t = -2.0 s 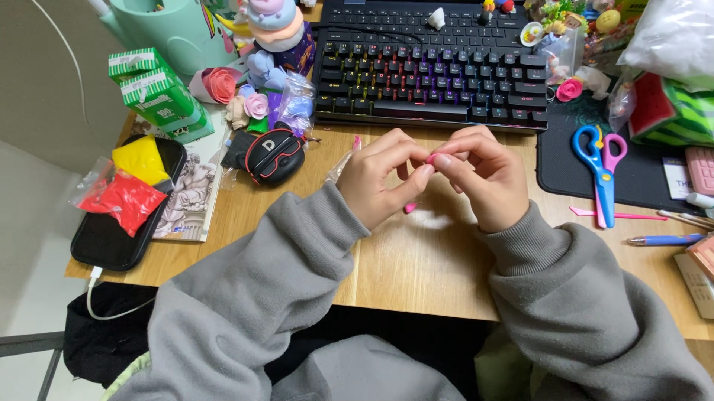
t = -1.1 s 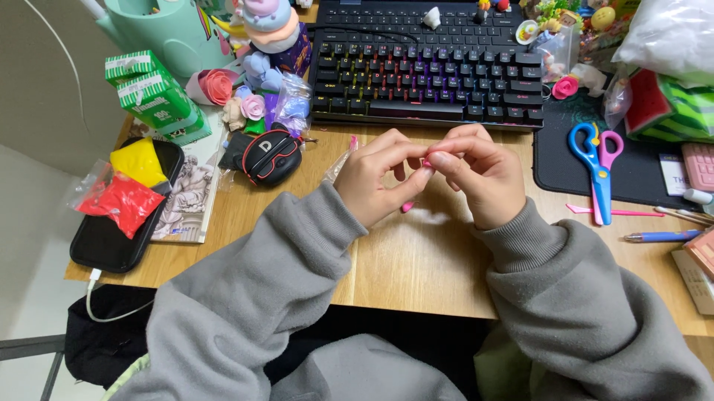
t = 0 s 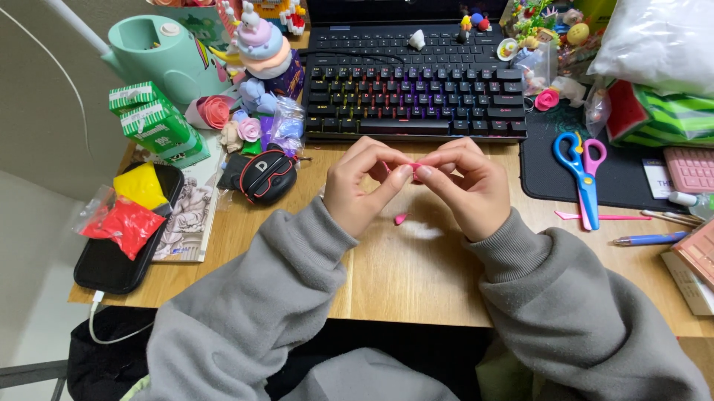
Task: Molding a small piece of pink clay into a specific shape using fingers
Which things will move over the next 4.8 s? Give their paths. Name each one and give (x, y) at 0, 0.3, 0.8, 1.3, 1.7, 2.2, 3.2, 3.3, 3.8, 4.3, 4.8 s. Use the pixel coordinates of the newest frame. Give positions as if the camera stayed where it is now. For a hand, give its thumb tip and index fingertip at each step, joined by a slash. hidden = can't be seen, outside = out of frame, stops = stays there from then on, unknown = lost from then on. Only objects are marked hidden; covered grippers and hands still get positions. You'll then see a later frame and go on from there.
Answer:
small flattened pink clay petal: (415, 167) (415, 166) (414, 163) (400, 140) (408, 121) (402, 131) (426, 144) stops
left hand: (410, 168)/(412, 160) (409, 166)/(410, 160) (410, 167)/(413, 156) (401, 145)/(409, 137) (421, 126)/(420, 117) (415, 135)/(414, 124) (412, 145)/(431, 134) (413, 145)/(432, 133) (426, 154)/(426, 135) (417, 144)/(419, 137) (418, 145)/(417, 137)
right hand: (419, 167)/(422, 158) (415, 171)/(420, 160) (413, 173)/(419, 160) (437, 152)/(434, 144) (455, 118)/(450, 111) (446, 136)/(440, 130) (435, 145)/(422, 146) (435, 143)/(423, 148) (429, 145)/(423, 152) (414, 151)/(412, 145) (424, 150)/(427, 145)

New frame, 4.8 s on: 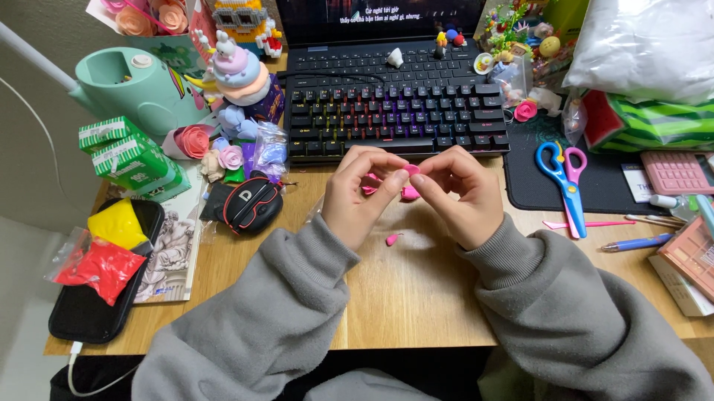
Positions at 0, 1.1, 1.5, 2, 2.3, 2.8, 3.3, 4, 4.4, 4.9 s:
left hand: (407, 173)/(406, 165) (410, 184)/(411, 183) (416, 191)/(415, 180) (408, 183)/(415, 178) (409, 186)/(414, 182) (421, 197)/(427, 184) (418, 193)/(424, 179) (415, 186)/(422, 170) stops
right hand: (413, 176)/(416, 171) (415, 177)/(416, 164) (421, 172)/(418, 165) (411, 184)/(414, 159) (412, 185)/(411, 169) (419, 174)/(416, 163) (427, 165)/(419, 165) (422, 168)/(415, 154) (421, 172)/(409, 160) (420, 176)/(409, 163)

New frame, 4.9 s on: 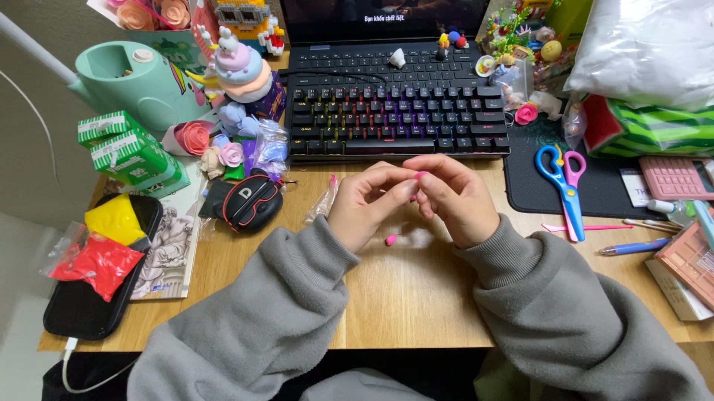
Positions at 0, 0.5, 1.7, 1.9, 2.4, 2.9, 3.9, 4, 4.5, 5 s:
small flattened pink clay petal: (421, 175) (413, 173) (415, 176) (415, 175) (409, 182) (412, 177) (414, 178) (416, 179) (413, 178) (429, 158)
left hand: (415, 183)/(422, 173) (410, 177)/(415, 169) (415, 190)/(418, 178) (412, 185)/(417, 179) (412, 193)/(413, 190) (409, 185)/(414, 181) stops
right hand: (421, 177)/(410, 165) (415, 180)/(415, 164) (421, 175)/(419, 171) (418, 176)/(416, 168) (413, 182)/(413, 174) (415, 179)/(413, 169) (416, 184)/(415, 171) (414, 188)/(414, 171) (416, 178)/(418, 169) (438, 158)/(432, 155)

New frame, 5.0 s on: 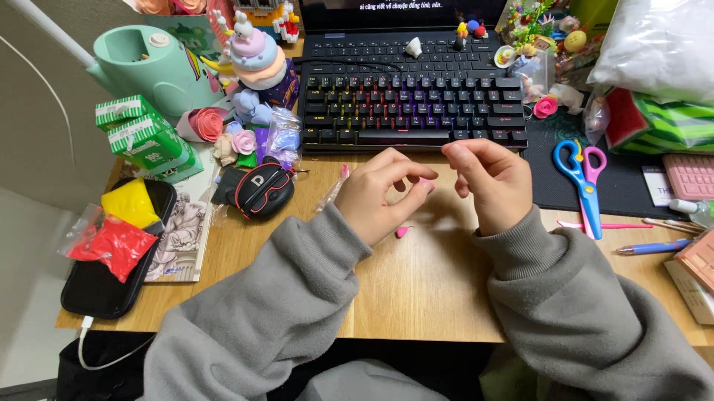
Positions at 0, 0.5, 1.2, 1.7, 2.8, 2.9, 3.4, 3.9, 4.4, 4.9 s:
left hand: (427, 184)/(435, 173) (427, 188)/(431, 180) (425, 190)/(426, 179) (424, 190)/(426, 176) (425, 192)/(424, 179) (425, 191)/(424, 178) (425, 191)/(425, 177) (422, 192)/(426, 162) (412, 204)/(417, 163) (413, 206)/(414, 163)
right hand: (454, 149)/(449, 146) (459, 144)/(454, 137) (458, 146)/(453, 140) (457, 148)/(452, 145) (469, 140)/(452, 145) (468, 140)/(452, 141) (466, 142)/(456, 143) (465, 142)/(458, 142) (465, 141)/(435, 139) (435, 158)/(421, 159)

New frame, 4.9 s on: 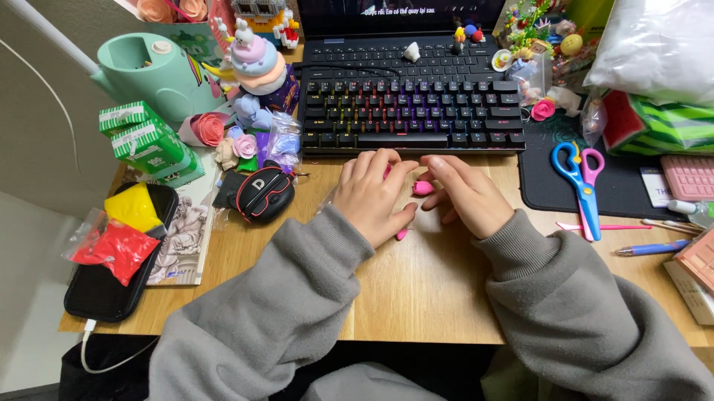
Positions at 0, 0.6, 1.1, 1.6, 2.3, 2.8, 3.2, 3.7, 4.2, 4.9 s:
small flattened pink clay petal: hidden hidden (501, 128) (499, 132) (476, 159) (470, 160) stops
pink clay rosebud: (423, 188) (429, 161) (432, 154) (426, 155) (413, 148) (409, 143) (412, 144) (412, 144) (409, 140) (407, 135)
left hand: (411, 208)/(412, 166) (424, 190)/(413, 134) (429, 178)/(426, 157) (423, 168)/(421, 158) (421, 161)/(406, 145) (418, 158)/(400, 137) (414, 154)/(400, 136) (413, 153)/(401, 134) (407, 151)/(400, 132) (404, 148)/(396, 127)
right hand: (432, 161)/(419, 162) (483, 132)/(438, 133) (509, 120)/(438, 129) (510, 123)/(434, 132) (485, 148)/(416, 141) (477, 153)/(416, 138) stops

